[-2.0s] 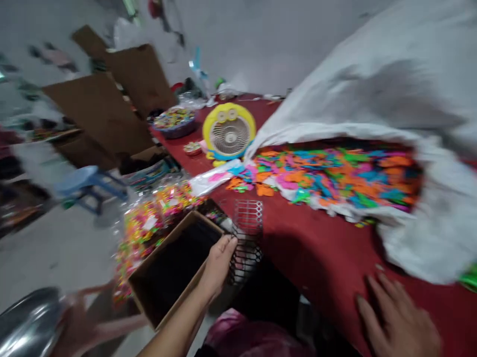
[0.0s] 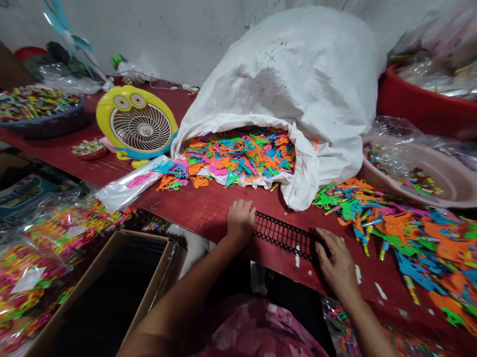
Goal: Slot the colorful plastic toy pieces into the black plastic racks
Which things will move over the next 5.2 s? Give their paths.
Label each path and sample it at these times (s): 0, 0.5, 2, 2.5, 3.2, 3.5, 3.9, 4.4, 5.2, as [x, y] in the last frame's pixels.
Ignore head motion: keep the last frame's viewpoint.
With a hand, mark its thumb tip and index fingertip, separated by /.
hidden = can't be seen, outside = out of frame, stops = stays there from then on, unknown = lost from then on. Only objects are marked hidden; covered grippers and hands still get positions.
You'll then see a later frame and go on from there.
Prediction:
black plastic rack: [282, 235] [289, 237] [307, 246] [311, 244] [305, 244] [299, 240] [295, 248] [275, 249] [274, 250]
blue and orange toy piece: hidden hidden [248, 202] [262, 212] [267, 217] [265, 218] [261, 214] [259, 212] [261, 210]
left hand: [256, 209]/[254, 203] [285, 249]/[287, 229] [254, 214]/[249, 216] [267, 223]/[261, 225] [269, 230]/[266, 230] [269, 231]/[266, 228] [261, 225]/[264, 223] [256, 222]/[259, 223] [257, 220]/[257, 222]
right hand: [316, 244]/[312, 229] [351, 252]/[348, 239] [281, 234]/[275, 225] [295, 230]/[287, 226] [296, 232]/[288, 227] [317, 237]/[308, 231] [337, 224]/[340, 232] [367, 246]/[362, 244] [303, 220]/[298, 220]

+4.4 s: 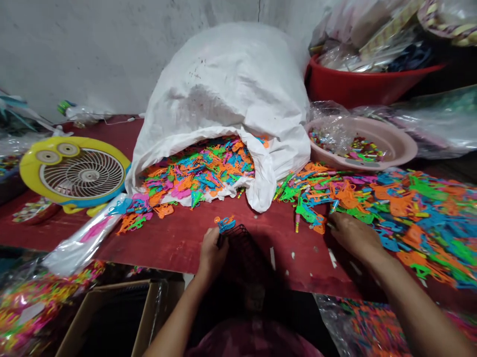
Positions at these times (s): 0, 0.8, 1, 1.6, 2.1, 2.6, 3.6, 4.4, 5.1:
black plastic rack: [248, 259] [247, 261] [242, 262] [235, 265] [236, 268] [238, 271] [238, 271] [234, 271] [252, 232]
blue and orange toy piece: [226, 225] [228, 222] [228, 220] [231, 218] [232, 217] [233, 217] [232, 216] [232, 217] [221, 225]
blue and orange toy piece: hidden [267, 212] [256, 210] [255, 215] [253, 221] [251, 221] [242, 221] [241, 223] [227, 218]
left hand: [225, 237]/[228, 236] [225, 234]/[226, 236] [227, 231]/[226, 237] [225, 229]/[229, 231] [225, 228]/[226, 233] [227, 228]/[227, 230] [226, 228]/[226, 231] [226, 228]/[224, 234] [228, 238]/[220, 246]
right hand: [333, 226]/[330, 224] [262, 222]/[262, 222] [251, 219]/[252, 218] [250, 225]/[249, 224] [246, 227]/[241, 224] [245, 229]/[241, 228] [239, 232]/[242, 231] [240, 232]/[246, 235] [297, 218]/[306, 225]

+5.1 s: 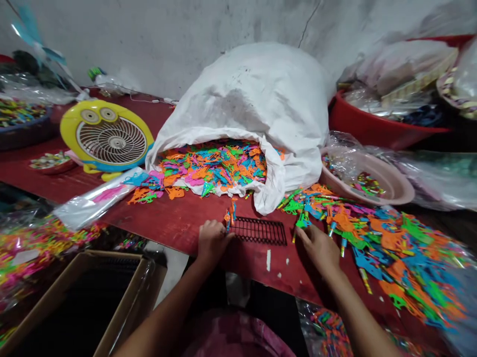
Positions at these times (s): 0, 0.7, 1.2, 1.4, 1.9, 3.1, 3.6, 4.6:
black plastic rack: [255, 231] [258, 228] [262, 226] [259, 227] [256, 228] [262, 226] [268, 229] [258, 252]
blue and orange toy piece: [227, 218] [233, 224] [233, 226] [233, 226] [235, 225] hidden hidden [219, 225]
blue and orange toy piece: [234, 213] [237, 221] [238, 223] [238, 222] [240, 221] hidden hidden [226, 222]
green and blue toy piece: [302, 221] [296, 225] [266, 233] [258, 233] [253, 232] hidden hidden [227, 231]
left hand: [231, 232]/[223, 237] [238, 244]/[234, 244] [236, 248]/[236, 243] [235, 247]/[237, 243] [237, 248]/[233, 247] [247, 231]/[250, 228] [243, 233]/[251, 225] [228, 243]/[223, 249]
right hand: [298, 229]/[304, 237] [294, 241]/[299, 241] [252, 241]/[249, 237] [247, 243]/[246, 241] [242, 243]/[244, 252] [239, 242]/[231, 236] [249, 244]/[246, 249] [236, 252]/[230, 250]

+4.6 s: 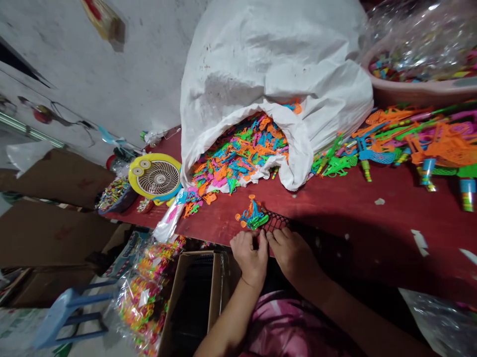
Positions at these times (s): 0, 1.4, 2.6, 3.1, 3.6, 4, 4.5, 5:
black plastic rack: [300, 235] [305, 241] [292, 249] [300, 251] [300, 250] [298, 253] [284, 256] [283, 262]
blue and orange toy piece: [247, 218] [253, 214] [260, 208] [265, 206] [270, 205] [270, 204] [276, 200] [275, 199]
blue and orange toy piece: [253, 212] [260, 208] [268, 204] [274, 202] [277, 201] [278, 202] [286, 201] [285, 200]
green and blue toy piece: [258, 221] [264, 217] [268, 214] [274, 212] [275, 213] [275, 212] stops
orange toy piece: hidden hidden [428, 155] [297, 208] [289, 232] [299, 216] [312, 216] [298, 217]
left hand: [261, 232]/[259, 239] [264, 225]/[260, 230] [267, 223]/[264, 223] [270, 220]/[267, 223] [270, 221]/[267, 222] [270, 220]/[266, 222] [272, 216]/[269, 218] [273, 216]/[270, 217]
right hand: [272, 240]/[267, 239] [374, 176]/[380, 177] [419, 178]/[425, 172] [302, 218]/[299, 217] [304, 228]/[286, 221] [296, 221]/[290, 217] [299, 219]/[293, 214] [289, 222]/[291, 216]

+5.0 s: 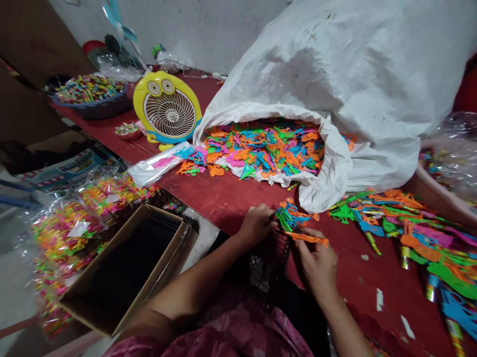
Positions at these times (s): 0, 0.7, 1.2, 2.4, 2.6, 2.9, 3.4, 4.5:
black plastic rack: [268, 266] [270, 261] [274, 264] [286, 254] [281, 251] [270, 245] [268, 240] [268, 240]
blue and orange toy piece: [290, 210] [287, 209] [288, 205] [287, 200] [289, 197] [289, 194] hidden hidden
blue and orange toy piece: [300, 216] [297, 214] [299, 213] [295, 208] [295, 206] [295, 201] hidden hidden
green and blue toy piece: [286, 220] [287, 217] [290, 214] [288, 209] [289, 206] hidden hidden hidden
orange toy piece: [309, 238] [296, 228] [295, 226] [287, 220] [290, 220] [294, 213] [294, 209] [294, 206]
left hand: [279, 223]/[274, 222] [275, 227]/[275, 216] [292, 228]/[293, 226] [292, 227]/[290, 226] [298, 227]/[297, 222] [300, 221]/[301, 217] [296, 214]/[295, 211] [296, 211]/[294, 208]
right hand: [298, 238]/[299, 232] [294, 232]/[299, 236] [297, 230]/[298, 236] [299, 230]/[294, 235] [297, 228]/[294, 234] [293, 225]/[293, 232] [295, 227]/[293, 234] [296, 218]/[292, 225]

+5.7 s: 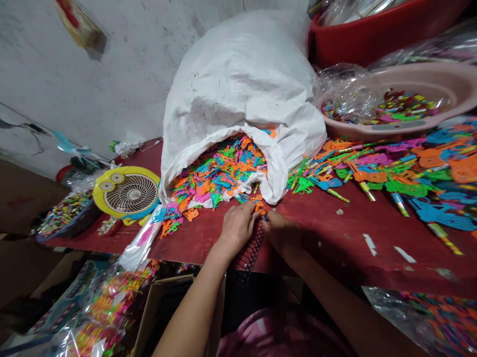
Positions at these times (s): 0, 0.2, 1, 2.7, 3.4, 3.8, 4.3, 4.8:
black plastic rack: [249, 249] [250, 249] [240, 237] [265, 265] [270, 259] [270, 254] stops
blue and orange toy piece: hidden hidden [248, 198] [260, 203] [258, 200] stops
blue and orange toy piece: hidden hidden [255, 197] [270, 205] [268, 200] stops
green and blue toy piece: hidden hidden [250, 204] [263, 211] [263, 207] stops
orange toy piece: [260, 206] [261, 209] [266, 205] [320, 206] stops
left hand: [257, 212]/[255, 214] [258, 215]/[256, 216] [262, 227]/[261, 222] [274, 227]/[273, 228] [275, 232]/[275, 228] [274, 231]/[276, 222] stops
right hand: [266, 218]/[268, 222] [268, 220]/[265, 214] [264, 213]/[267, 209] [328, 212]/[340, 205] [271, 214]/[281, 222] [272, 212]/[281, 222] [273, 210]/[281, 222] [288, 215]/[302, 227]

